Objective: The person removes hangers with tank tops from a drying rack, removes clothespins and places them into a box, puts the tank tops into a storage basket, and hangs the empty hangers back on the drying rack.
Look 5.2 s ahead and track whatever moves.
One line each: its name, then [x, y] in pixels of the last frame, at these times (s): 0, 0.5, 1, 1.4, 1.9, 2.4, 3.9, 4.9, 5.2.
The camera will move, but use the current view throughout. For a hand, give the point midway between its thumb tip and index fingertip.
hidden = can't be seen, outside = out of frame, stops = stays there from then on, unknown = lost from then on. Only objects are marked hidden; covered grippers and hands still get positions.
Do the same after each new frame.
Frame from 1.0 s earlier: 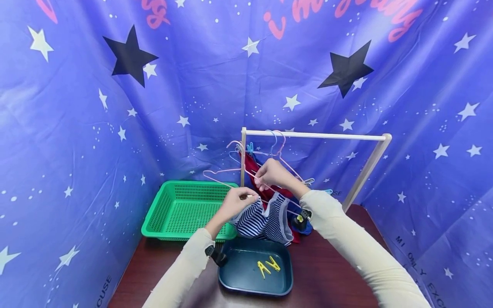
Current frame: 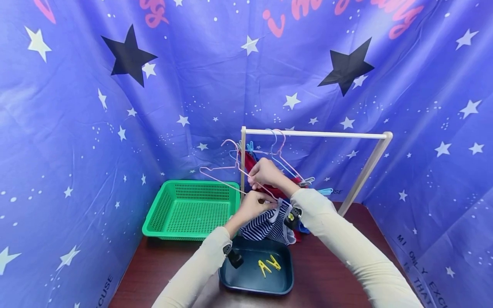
navy and white striped tank top: [267, 225] [268, 230] [272, 241] [268, 241] [265, 227] [267, 223] [264, 196] [256, 169] [243, 156]
pink wire hanger: [240, 175] [238, 174] [238, 169] [246, 172] [262, 182] [275, 188] [283, 195] [292, 203] [284, 196]
left hand: [283, 205] [287, 208] [277, 206] [265, 206] [262, 190] [258, 185] [258, 133] [239, 63] [218, 43]
right hand: [255, 181] [254, 179] [256, 174] [266, 178] [281, 190] [293, 196] [299, 202] stops

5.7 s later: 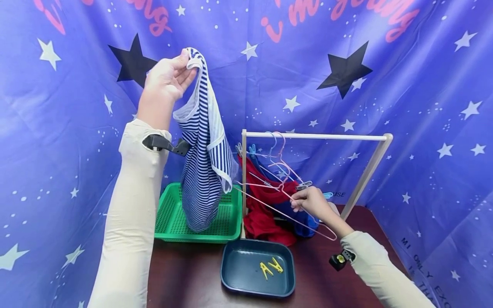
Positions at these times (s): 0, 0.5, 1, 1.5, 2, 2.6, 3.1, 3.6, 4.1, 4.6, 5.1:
navy and white striped tank top: [204, 150] [210, 163] [214, 173] [203, 180] [202, 187] [203, 198] [200, 203] [202, 209] [205, 214] [212, 217] [212, 217]
pink wire hanger: [280, 197] [278, 197] [279, 198] [278, 197] [276, 196] [274, 198] [272, 199] [270, 200] [269, 201] stops
left hand: [195, 50] [199, 71] [197, 91] [183, 104] [195, 129] [200, 151] [198, 161] [203, 175] [215, 191] [224, 203] [216, 211]
right hand: [298, 204] [296, 205] [298, 206] [297, 205] [295, 204] [293, 206] [291, 207] [289, 208] [288, 210] stops

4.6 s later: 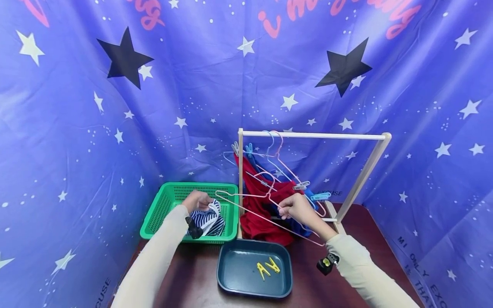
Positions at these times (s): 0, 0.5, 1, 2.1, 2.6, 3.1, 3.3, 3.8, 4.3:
navy and white striped tank top: [208, 220] [208, 220] [207, 221] [207, 221] [199, 221] [187, 220] stops
pink wire hanger: [267, 204] [266, 204] [265, 205] [264, 208] [263, 207] [262, 199] [263, 192] [289, 161] [333, 138]
left hand: [220, 203] [213, 212] [209, 219] [210, 221] unknown
right hand: [286, 212] [285, 213] [283, 214] [282, 216] [281, 216] [281, 208] [281, 200] [305, 169] [346, 144]

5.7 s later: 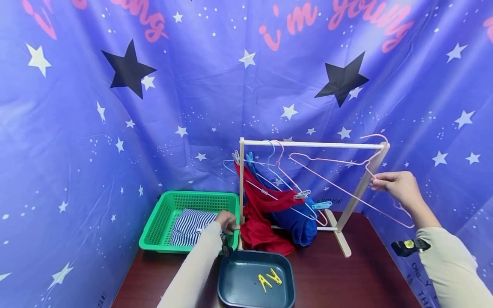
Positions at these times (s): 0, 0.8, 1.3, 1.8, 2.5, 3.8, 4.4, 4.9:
right hand: [379, 180] [369, 185] [369, 186] [374, 186] [374, 185] [301, 157] [283, 172] [280, 179]

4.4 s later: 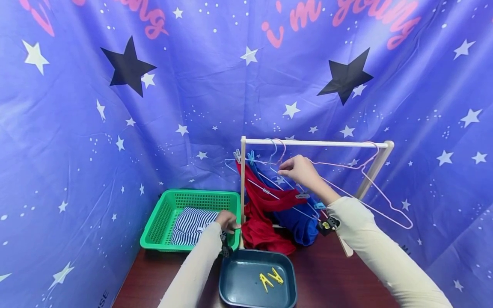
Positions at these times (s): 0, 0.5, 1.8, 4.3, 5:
light blue wire hanger: [269, 170] [269, 170] [283, 151] [293, 188] [276, 199]
red tank top: [262, 213] [263, 213] [265, 195] [273, 218] [269, 229]
grey clothespin: [238, 156] [239, 154] [247, 139] [247, 172] [233, 185]
right hand: [285, 171] [281, 179] [301, 162] [309, 199] [292, 207]

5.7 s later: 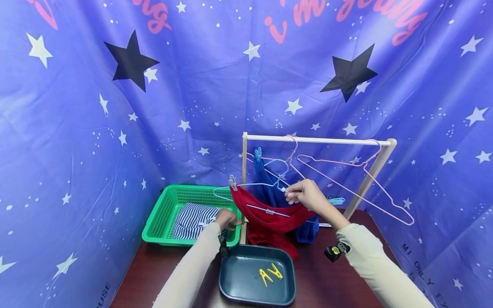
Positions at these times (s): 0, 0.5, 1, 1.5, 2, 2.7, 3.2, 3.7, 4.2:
left hand: [242, 220] [241, 223] [221, 187] [235, 176] [238, 177] stops

